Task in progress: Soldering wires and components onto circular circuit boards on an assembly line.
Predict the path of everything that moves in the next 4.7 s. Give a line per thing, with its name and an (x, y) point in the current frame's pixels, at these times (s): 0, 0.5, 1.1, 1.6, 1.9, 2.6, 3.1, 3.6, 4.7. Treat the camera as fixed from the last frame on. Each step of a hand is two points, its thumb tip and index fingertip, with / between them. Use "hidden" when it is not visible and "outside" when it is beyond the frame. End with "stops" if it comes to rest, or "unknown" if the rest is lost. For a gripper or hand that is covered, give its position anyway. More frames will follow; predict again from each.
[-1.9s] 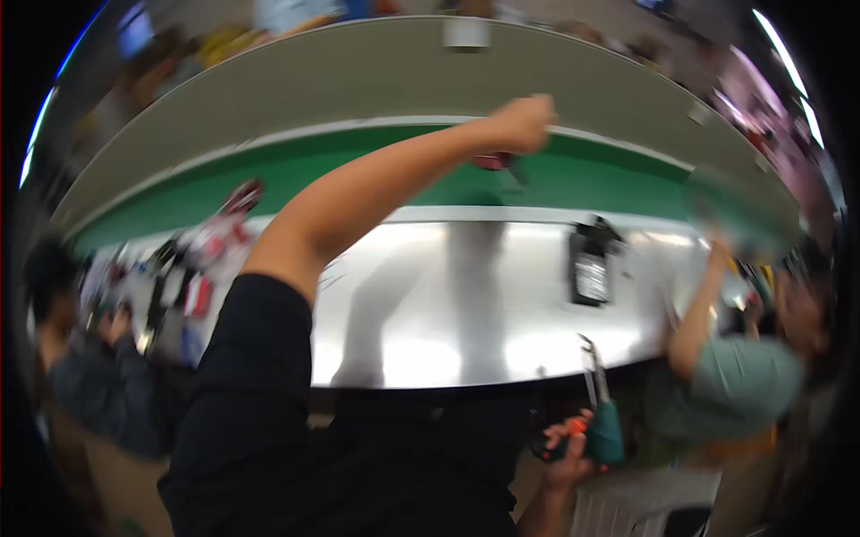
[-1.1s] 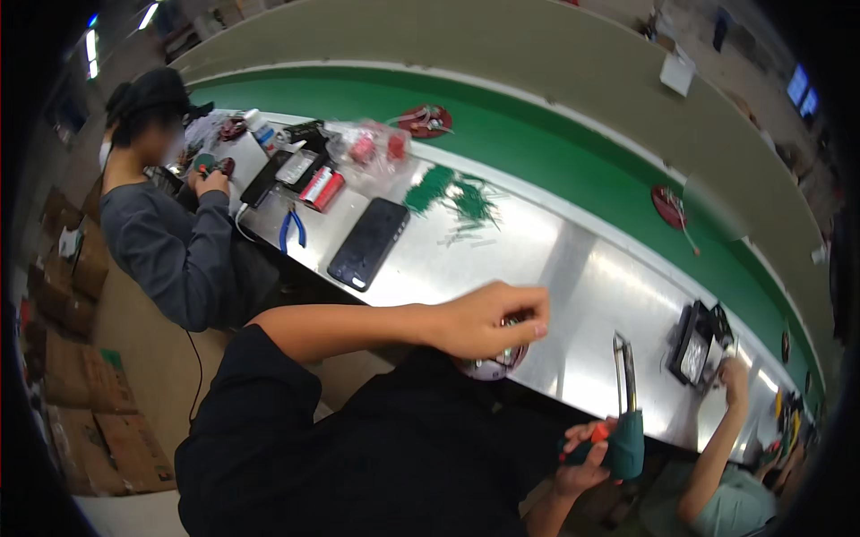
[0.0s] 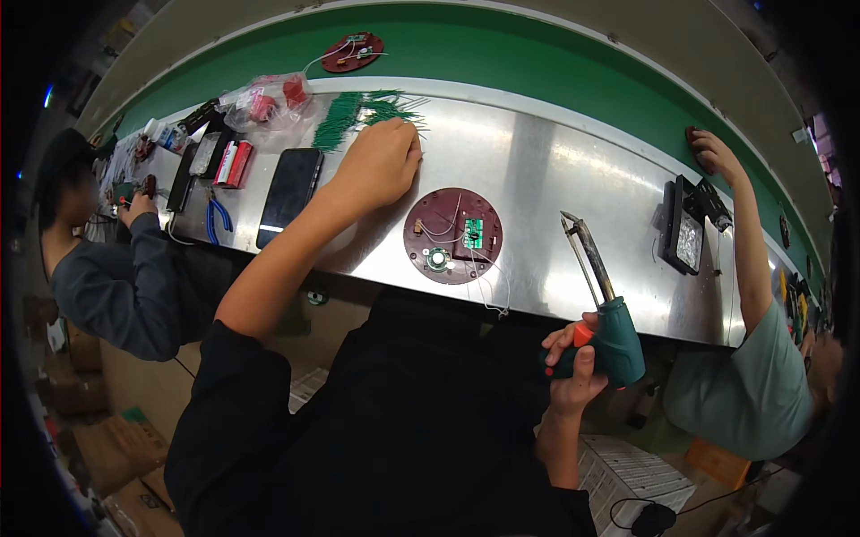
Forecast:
green soldering gun: (613, 325) (606, 326) (620, 334) (623, 342) (632, 355) (579, 297) (597, 272) (604, 260) (591, 334)
round maroon circuit board assembly: (453, 235) (453, 235) (453, 235) (453, 235) (453, 235) (455, 246) (485, 251) (491, 251) (511, 254)
round maroon circuit board assembly: (352, 52) (352, 52) (352, 52) (410, 53) (505, 72) (542, 158) stops
left hand: (417, 154)/(411, 149) (410, 147)/(402, 142) (402, 37)/(396, 28) (412, 28)/(400, 19) (499, 33)/(505, 33) (451, 209)/(451, 206) (490, 249)/(491, 251) (496, 256)/(500, 255) (517, 243)/(520, 239)
right hand: (587, 348)/(588, 311) (577, 347)/(581, 311) (592, 353)/(595, 320) (595, 356)/(600, 326) (603, 374)/(609, 338) (552, 320)/(544, 294) (573, 288)/(565, 264) (581, 278)/(580, 251) (565, 357)/(572, 332)

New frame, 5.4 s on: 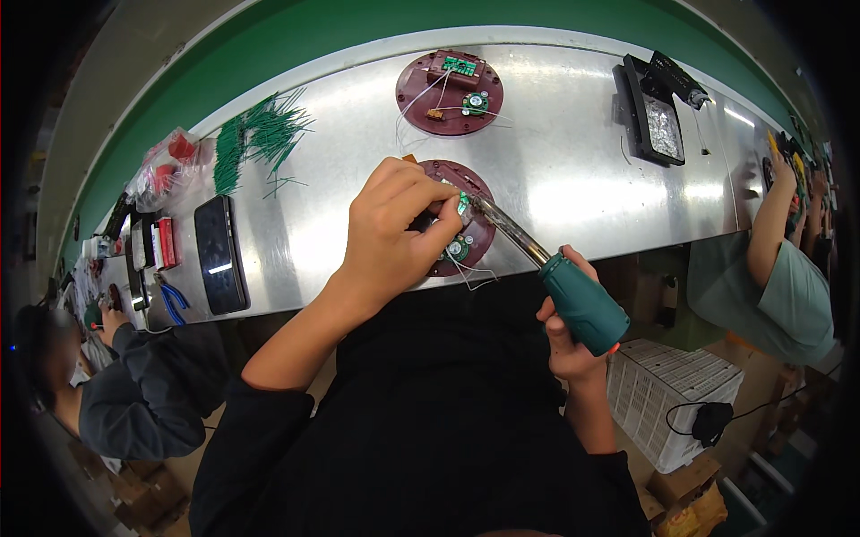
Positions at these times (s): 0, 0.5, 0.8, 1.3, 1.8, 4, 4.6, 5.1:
green soldering gun: (568, 282) (606, 260) (576, 206) (590, 214) (624, 234) (647, 285) (652, 302) (648, 300)
round maroon circuit board assembly: (450, 219) (454, 220) (463, 230) (479, 240) (484, 239) (506, 239) (542, 260) (552, 274)
left hand: (451, 202)/(452, 193) (449, 203)/(451, 196) (455, 214)/(453, 208) (470, 214)/(474, 201) (489, 214)/(479, 210) (483, 205)/(471, 204) (495, 230)/(487, 226) (500, 277)/(495, 239)
right hand: (540, 312)/(545, 287) (584, 301)/(571, 261) (563, 249)/(535, 222) (570, 253)/(545, 223) (608, 276)/(577, 233) (602, 324)/(609, 276) (609, 336)/(610, 307) (607, 340)/(614, 298)

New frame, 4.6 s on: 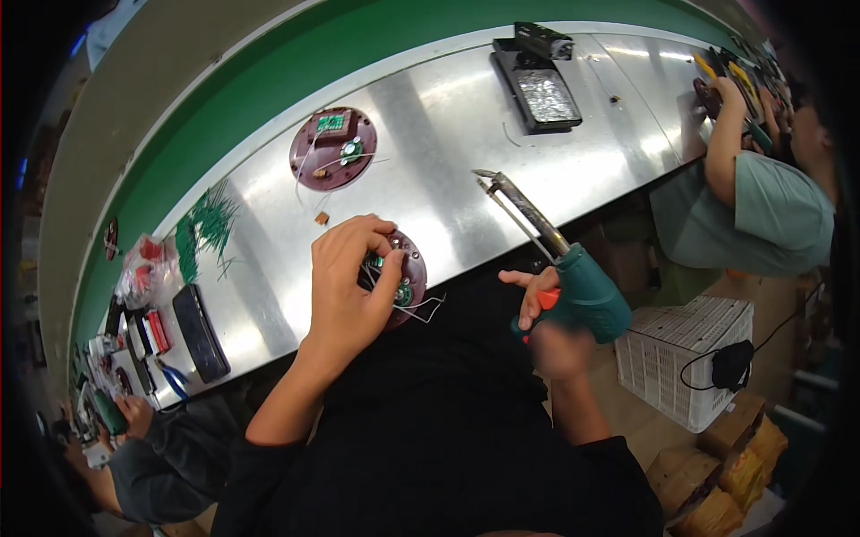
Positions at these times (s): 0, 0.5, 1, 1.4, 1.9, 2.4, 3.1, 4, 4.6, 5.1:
green soldering gun: (579, 275) (576, 274) (637, 295) (701, 349) (676, 287) (646, 286) (542, 236) (525, 258) (497, 253) (478, 248)
round maroon circuit board assembly: (392, 277) (413, 289) (558, 297) (603, 107) (633, 141) (613, 163) hidden hidden hidden hidden
round maroon circuit board assembly: (333, 149) (333, 149) (333, 149) (333, 149) (333, 149) (330, 145) (321, 218) (332, 221) (354, 243) (353, 242)
left hand: (396, 257)/(386, 256) (417, 297)/(395, 266) (489, 301)/(505, 227) (650, 157)/(647, 114) (609, 159)/(622, 133) (401, 137)/(385, 92) (248, 260)/(236, 250) (319, 185)/(310, 180) (357, 213)/(342, 209) (356, 218)/(342, 211)
right hand: (539, 324)/(535, 295) (541, 328)/(536, 285) (589, 337)/(589, 291) (648, 381)/(677, 325) (615, 333)/(632, 263) (585, 330)/(597, 259) (513, 305)/(500, 230) (500, 305)/(494, 255) (482, 290)/(480, 266) (468, 290)/(466, 262)

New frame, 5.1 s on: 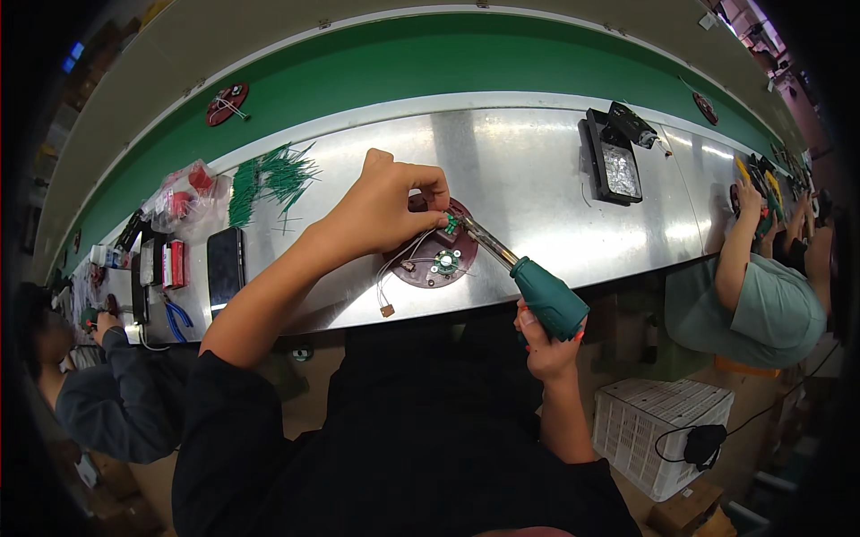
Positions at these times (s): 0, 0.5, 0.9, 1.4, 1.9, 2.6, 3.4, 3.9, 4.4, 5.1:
green soldering gun: (536, 282) (538, 284) (562, 279) (589, 288) (599, 290) (570, 296) (553, 291) (570, 286) (575, 289) (582, 286)
left hand: (444, 223)/(434, 211) (444, 224)/(434, 213) (442, 223)/(436, 212) (428, 222)/(414, 208) (450, 211)/(444, 204) (458, 236)/(448, 230) (456, 233)/(445, 230) (457, 234)/(448, 231) (457, 233)/(449, 227) (451, 229)/(443, 226)
right hand: (519, 315)/(521, 292) (521, 315)/(526, 290) (544, 308)/(539, 284) (561, 309)/(556, 286) (572, 310)/(564, 289) (548, 319)/(546, 294) (537, 321)/(535, 295) (553, 316)/(551, 282) (555, 317)/(553, 282) (562, 314)/(558, 280)

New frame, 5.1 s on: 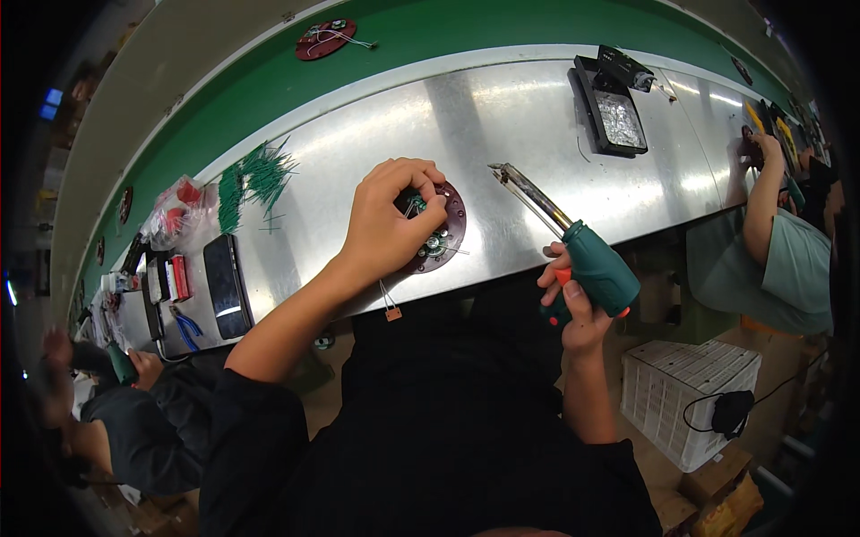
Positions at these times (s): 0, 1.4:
green soldering gun: (587, 251) (557, 266)
right hand: (566, 284)/(560, 246) (542, 298)/(532, 276)

